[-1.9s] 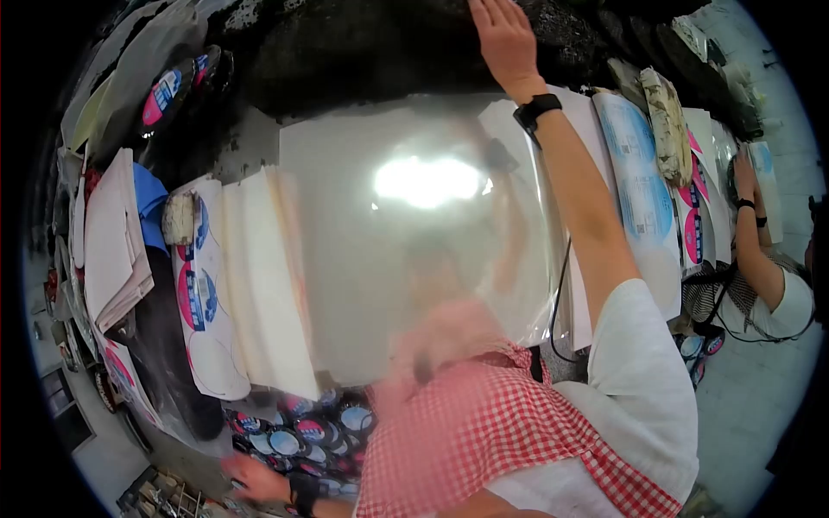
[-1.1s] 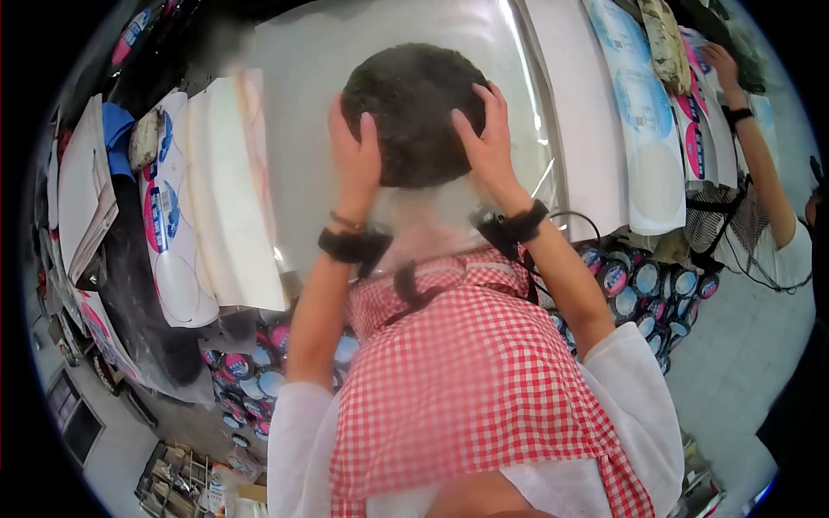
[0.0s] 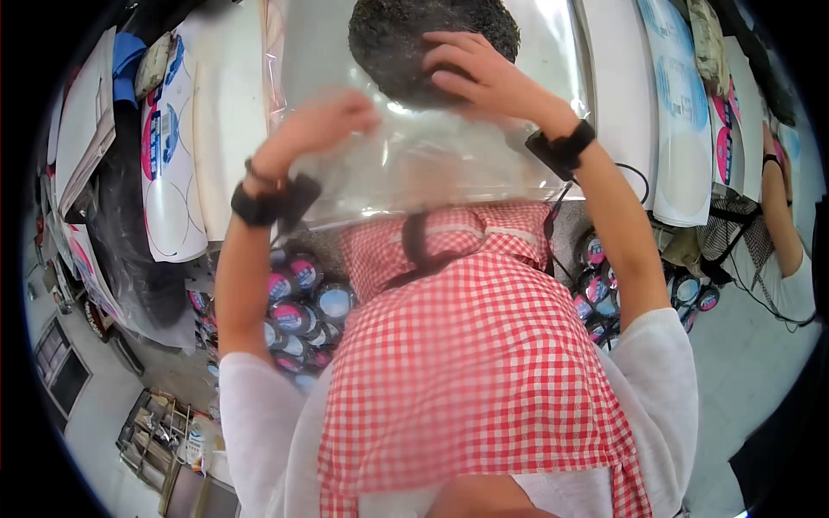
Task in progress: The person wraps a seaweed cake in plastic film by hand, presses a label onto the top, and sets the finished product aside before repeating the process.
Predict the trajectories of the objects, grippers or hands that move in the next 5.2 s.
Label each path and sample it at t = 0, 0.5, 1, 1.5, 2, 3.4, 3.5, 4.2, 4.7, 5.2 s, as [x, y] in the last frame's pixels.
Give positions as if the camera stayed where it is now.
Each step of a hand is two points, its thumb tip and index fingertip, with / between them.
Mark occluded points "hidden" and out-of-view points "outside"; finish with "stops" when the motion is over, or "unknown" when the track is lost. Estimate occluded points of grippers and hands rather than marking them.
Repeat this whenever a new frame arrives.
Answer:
round dark seaweed cake: [434, 43] [439, 38] [441, 25] [436, 12] [432, 26] [429, 26] [432, 23] [443, 29] stops
clear plastic film sheet: [427, 75] [432, 70] [437, 60] [429, 52] [429, 55] [419, 63] [412, 61] [403, 46] stops
left hand: [371, 123]/[362, 123] [471, 85]/[435, 33] [444, 58]/[428, 24] [444, 39]/[436, 17] [446, 45]/[439, 18] [432, 15]/outside [453, 16]/outside [452, 12]/[448, 7] stops
right hand: [439, 86]/[423, 64] [461, 84]/[460, 82] [451, 58]/[469, 26] [462, 44]/[468, 12] [447, 47]/[470, 20] [429, 44]/[449, 3] [429, 41]/[447, 4] [660, 104]/[665, 96] [656, 101]/[661, 96] [655, 98]/[660, 101]

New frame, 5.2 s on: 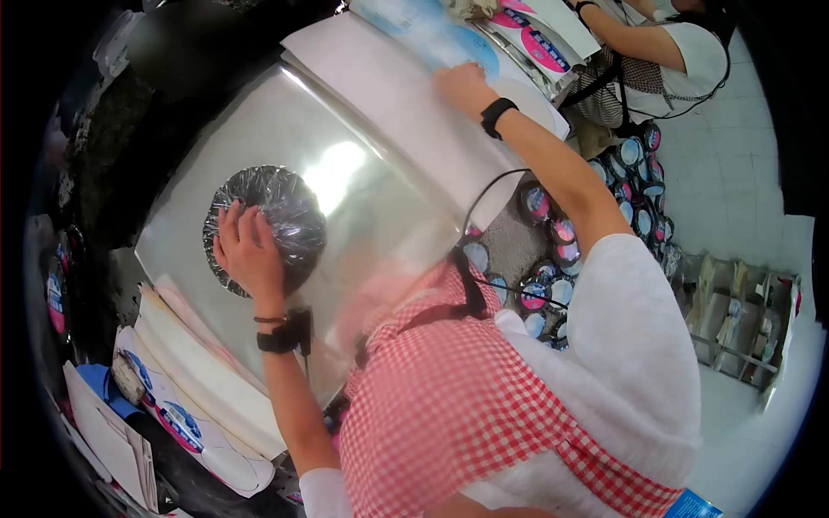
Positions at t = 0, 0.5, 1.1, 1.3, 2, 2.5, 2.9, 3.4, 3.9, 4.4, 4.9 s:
round dark seaweed cake: [264, 231] [265, 232] [262, 238] [263, 236] [257, 240] [258, 242] [261, 262] [270, 250] [278, 239] [265, 250] [246, 278]
clear plastic film sheet: [264, 231] [265, 232] [262, 238] [263, 236] [257, 240] [258, 242] [261, 262] [270, 250] [278, 239] [265, 250] [246, 278]
round light blue label: [464, 54] [519, 11] [242, 226] [245, 236] [246, 244] [252, 240] hidden hidden hidden hidden hidden
round pink and blue label: [179, 426] [179, 426] [179, 426] [179, 426] [179, 426] [179, 426] [179, 426] [179, 427] outside [254, 253] [242, 283]
left hand: [257, 217]/[254, 208] [259, 216]/[241, 206] [264, 227]/[246, 215] [255, 241]/[245, 223] [204, 290]/[188, 263] [208, 308]/[190, 302] [189, 394]/[188, 392] [185, 422]/[183, 421] outside [286, 288]/[268, 263] [217, 309]/[197, 297]
right hand: [448, 83]/[455, 80] [547, 6]/[559, 4] [300, 225]/[257, 229] [299, 242]/[259, 230] [234, 262]/[215, 233] [274, 205]/[284, 151] [320, 301]/[279, 298] unknown

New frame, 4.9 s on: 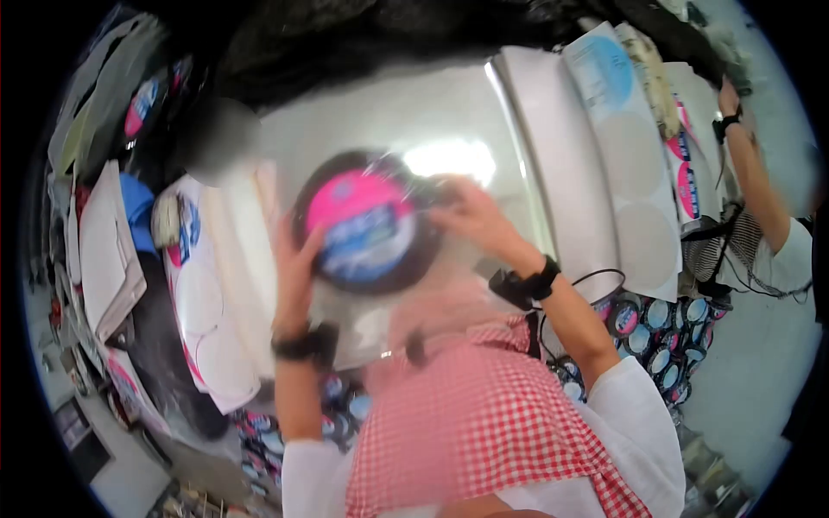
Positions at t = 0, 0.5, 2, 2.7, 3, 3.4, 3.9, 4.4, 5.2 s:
round dark seaweed cake: hidden outside [410, 213] [405, 222] [409, 213] [404, 199] [405, 194] stops
left hand: [316, 229]/[300, 205] [206, 431]/[190, 438] [370, 309]/[377, 282] [362, 304]/[354, 301] [439, 243]/[395, 213] [410, 222]/[387, 192] [412, 215]/[400, 196] [413, 209]/[392, 190] [420, 204]/[396, 176]
right hand: [432, 210]/[429, 183] outside [418, 244]/[411, 210] [414, 254]/[412, 237] [433, 244]/[442, 229] [438, 236]/[449, 196] [414, 217]/[413, 194] [409, 209]/[414, 185] [402, 187]/[394, 161]

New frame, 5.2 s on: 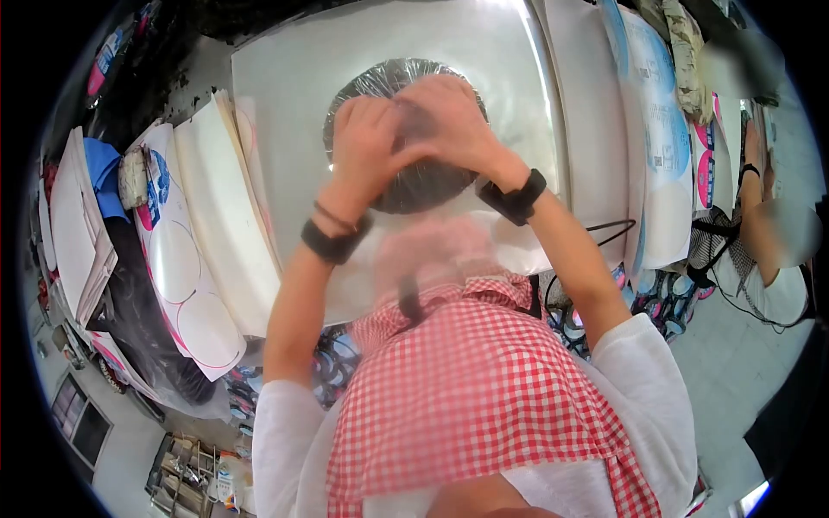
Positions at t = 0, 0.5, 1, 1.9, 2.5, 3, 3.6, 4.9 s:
clear plastic film sheet: [405, 136] [411, 133] [418, 132] [419, 132] [402, 139] [411, 135] [402, 142] [423, 124]
round light blue label: [638, 39] [638, 39] [638, 39] [663, 56] [427, 113] [419, 126] [397, 144] hidden
white label backing sheet: [628, 129] [639, 125] [649, 121] [677, 145] [626, 132] stops
left hand: [430, 150]/[403, 115] [422, 111]/[432, 75] [438, 122]/[442, 100] [436, 113]/[431, 86] [429, 134]/[416, 107] [401, 116]/[393, 90] [297, 156]/[297, 121] [153, 178]/[153, 182]
right hand: [409, 128]/[401, 97] [414, 129]/[409, 100] [573, 101]/[570, 85] [646, 56]/[650, 53] [472, 156]/[445, 125] [413, 114]/[418, 68] [356, 157]/[351, 112] [426, 168]/[421, 124]

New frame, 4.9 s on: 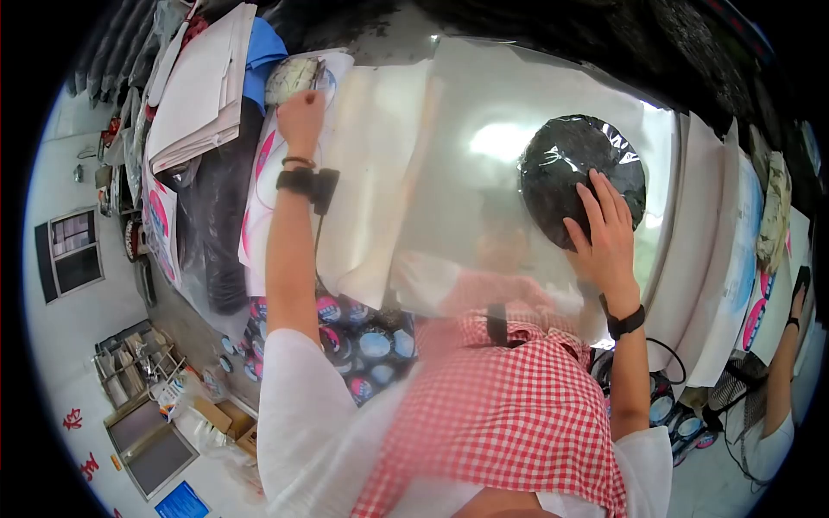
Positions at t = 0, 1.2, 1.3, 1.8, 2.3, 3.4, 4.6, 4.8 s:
round dark seaweed cake: hidden hidden hidden [708, 55] [627, 158] [569, 210] [565, 191] [563, 193]
clear plastic film sheet: hidden hidden hidden [555, 187] [555, 187] [546, 212] [549, 196] [554, 188]
round pink and blue label: [306, 98] [595, 169] [589, 177] hidden hidden hidden hidden hidden
left hand: [316, 92]/[312, 96] [585, 213]/[602, 180] [552, 159]/[544, 126] [225, 274]/[212, 171] [436, 157]/[464, 135] [470, 294]/[464, 284] [556, 219]/[549, 180] [557, 220]/[564, 189]
right hand: [574, 218]/[587, 183] [614, 213]/[632, 184] [623, 213]/[638, 185] [690, 65]/[695, 40] [641, 218]/[645, 191] [551, 242]/[562, 216] [563, 232]/[579, 206] [559, 228]/[572, 203]

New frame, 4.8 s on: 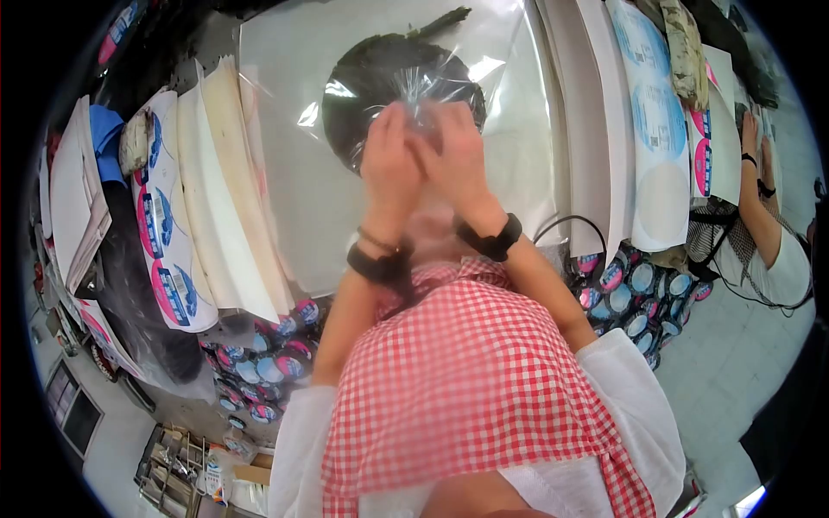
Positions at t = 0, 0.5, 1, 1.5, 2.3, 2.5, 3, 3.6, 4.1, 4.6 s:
round dark seaweed cake: [403, 107] [401, 107] [399, 104] [396, 99] [396, 105] [395, 107] [410, 123] [417, 120] [421, 123] [422, 125]
clear plastic film sheet: [405, 107] [401, 106] [399, 102] [399, 108] [396, 112] [395, 116] [413, 133] [404, 121] stops
white label backing sheet: [614, 110] [614, 110] [614, 110] [614, 110] [614, 110] [614, 110] [614, 110] [614, 110] [622, 121] [635, 129]
left hand: [410, 138]/[401, 103] [394, 125]/[388, 97] [394, 125]/[387, 102] [398, 101]/[382, 83] [398, 89]/[402, 80] [424, 103]/[423, 87] [430, 109]/[426, 102] [447, 119]/[437, 94] stops
right hand: [415, 144]/[417, 113] [404, 121]/[426, 90] [395, 118]/[406, 96] [401, 112]/[401, 79] [436, 126]/[446, 79] [428, 123]/[445, 77] [377, 71]/[384, 58] [436, 140]/[443, 92] [630, 178]/[643, 176] [673, 174]/[687, 170]

